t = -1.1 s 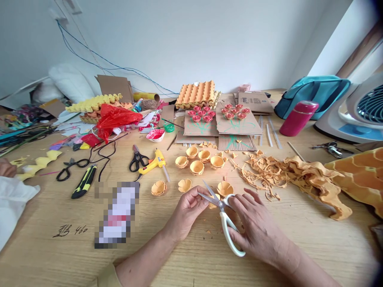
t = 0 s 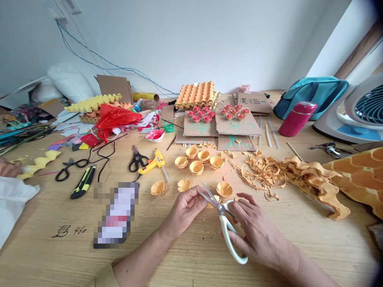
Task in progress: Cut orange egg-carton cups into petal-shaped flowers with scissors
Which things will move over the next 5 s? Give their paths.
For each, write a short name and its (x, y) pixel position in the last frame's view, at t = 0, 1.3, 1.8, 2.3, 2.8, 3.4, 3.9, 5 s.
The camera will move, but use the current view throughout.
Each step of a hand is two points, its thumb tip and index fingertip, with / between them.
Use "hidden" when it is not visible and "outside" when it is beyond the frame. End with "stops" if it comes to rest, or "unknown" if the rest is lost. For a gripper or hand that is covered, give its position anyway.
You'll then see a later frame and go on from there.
white-handled scissors: (224, 218) (224, 209) (232, 202) (233, 201) (240, 197) (229, 209) (223, 214) (223, 218)
orange egg-carton flower cup: (212, 203) (208, 199) (213, 222) (216, 218) (218, 207) (205, 195) (200, 192) (205, 199)
left hand: (209, 200)/(212, 201) (209, 199)/(209, 199) (225, 229)/(216, 214) (228, 239)/(225, 210) (224, 222)/(221, 193) (214, 205)/(207, 185) (206, 200)/(201, 183) (214, 207)/(208, 191)
right hand: (223, 228)/(232, 228) (227, 216)/(233, 222) (224, 218)/(227, 217) (224, 217)/(226, 213) (226, 213)/(229, 206) (225, 217)/(231, 220) (220, 221)/(229, 225) (219, 229)/(223, 227)

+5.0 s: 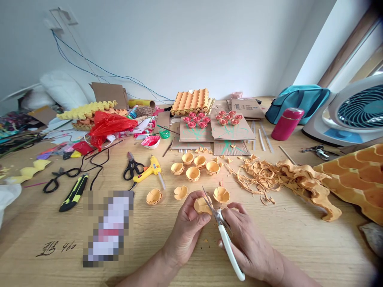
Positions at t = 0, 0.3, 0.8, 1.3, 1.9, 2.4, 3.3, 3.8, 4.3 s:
white-handled scissors: (221, 226) (221, 226) (222, 226) (222, 227) (226, 214) (232, 212) (230, 213) stops
orange egg-carton flower cup: (202, 206) (202, 205) (201, 202) (201, 200) (200, 198) (211, 210) (194, 196) stops
orange egg-carton flower cup: (181, 193) (181, 193) (181, 193) (181, 193) (181, 193) (181, 193) (181, 193) (180, 192) (189, 192)
left hand: (212, 215)/(205, 197) (211, 214)/(204, 195) (207, 211)/(200, 192) (206, 208)/(199, 190) (205, 205)/(200, 188) (210, 216)/(214, 201) (185, 208)/(190, 183) (177, 197)/(182, 181) (188, 198)/(189, 182)
right hand: (217, 238)/(221, 235) (219, 237)/(224, 237) (219, 235)/(225, 238) (219, 236)/(227, 239) (224, 219)/(236, 230) (231, 216)/(238, 227) (228, 217)/(241, 229) stops

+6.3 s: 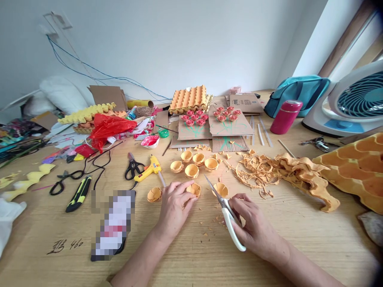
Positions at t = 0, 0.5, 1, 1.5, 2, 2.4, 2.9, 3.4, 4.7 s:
white-handled scissors: (226, 210) (226, 209) (228, 208) (251, 186) (239, 192) (226, 201) (224, 202) (223, 205) (224, 210)
orange egg-carton flower cup: (194, 192) (194, 192) (182, 189) stops
orange egg-carton flower cup: (193, 190) (194, 189) (182, 186) stops
orange egg-carton flower cup: (220, 191) (220, 191) (220, 191) (221, 190) (218, 189) (208, 190) (207, 192) (211, 194) (212, 198)
left hand: (195, 196)/(197, 200) (194, 198)/(193, 199) (181, 193)/(183, 194) (214, 204)/(218, 194) (216, 194)/(213, 194) (206, 189)/(202, 190) (206, 191)/(203, 189) (210, 196)/(209, 193) (210, 199)/(211, 198)
right hand: (223, 216)/(235, 224) (225, 213)/(237, 224) (226, 212)/(238, 222) (244, 193)/(241, 196) (235, 200)/(239, 207) (228, 208)/(235, 213) (227, 209)/(229, 205) (226, 212)/(227, 206) (226, 219)/(233, 217)

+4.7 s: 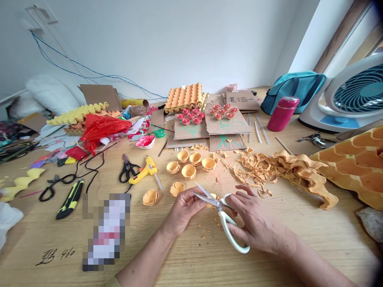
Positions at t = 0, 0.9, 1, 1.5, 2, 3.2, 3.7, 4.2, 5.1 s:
white-handled scissors: (223, 212) (221, 211) (221, 209) (225, 202) (226, 197) (234, 193) (233, 197) (225, 207) (220, 211)
orange egg-carton flower cup: (210, 200) (205, 201) (204, 201) (208, 204) (216, 223) (215, 207) (216, 205) (195, 188) (197, 188)
left hand: (207, 201)/(209, 200) (209, 201)/(207, 201) (208, 202)/(207, 199) (208, 201)/(207, 198) (221, 222)/(219, 208) (220, 222)/(219, 195) (220, 219)/(224, 207) (196, 198)/(200, 182) (200, 196)/(195, 200)
right hand: (224, 221)/(232, 219) (224, 220)/(232, 220) (223, 217)/(232, 220) (225, 206)/(234, 215) (221, 213)/(225, 213) (219, 213)/(225, 204) (221, 214)/(224, 205) (229, 211)/(222, 226) (217, 221)/(225, 223)

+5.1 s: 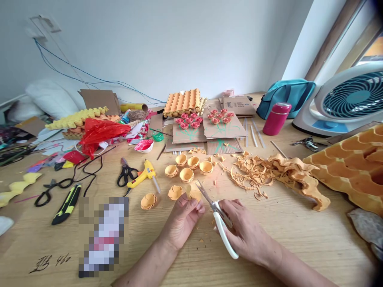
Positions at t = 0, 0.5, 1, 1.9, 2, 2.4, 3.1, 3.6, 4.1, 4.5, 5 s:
white-handled scissors: (217, 214) (216, 216) (216, 217) (218, 220) (217, 219) (217, 219) (222, 204) (230, 195) (230, 194) (227, 197) (222, 211)
orange egg-carton flower cup: (194, 191) (196, 193) (198, 195) (197, 196) (197, 195) (196, 194) (202, 198) (211, 211) (209, 209) (205, 208) (203, 208)
left hand: (197, 199)/(192, 203) (202, 203)/(201, 207) (204, 207)/(205, 206) (202, 207)/(204, 208) (202, 206)/(203, 207) (200, 205)/(200, 205) (208, 211)/(206, 207) (203, 204)/(212, 207) (203, 206)/(204, 204) (201, 206)/(204, 196) (199, 207)/(206, 193)
right hand: (214, 223)/(222, 226) (213, 228)/(220, 226) (212, 230)/(219, 228) (214, 231)/(222, 233) (215, 231)/(223, 232) (217, 231)/(227, 234) (215, 216)/(223, 218) (215, 220)/(220, 208) (216, 218)/(220, 205) (220, 210)/(221, 211) (225, 212)/(218, 228)

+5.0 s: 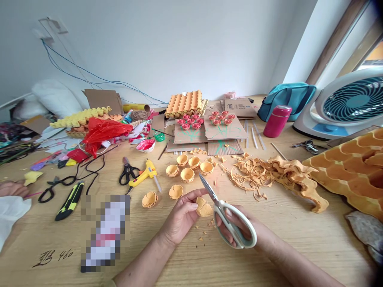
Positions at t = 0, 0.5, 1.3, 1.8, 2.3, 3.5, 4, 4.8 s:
orange egg-carton flower cup: (203, 207) (206, 200) (202, 196) (205, 201) (206, 201) (198, 200) (194, 204) (214, 228)
left hand: (199, 206)/(207, 192) (206, 201)/(202, 201) (200, 196)/(200, 195) (205, 200)/(205, 199) (204, 201)/(205, 199) (203, 203)/(202, 205) (203, 204)/(204, 203) (223, 230)/(215, 216)
right hand: (225, 211)/(217, 226) (216, 215)/(223, 225) (219, 217)/(223, 216) (219, 219)/(220, 214) (218, 224)/(222, 221) (218, 226)/(223, 223) (218, 221)/(224, 223) (217, 220)/(221, 222)

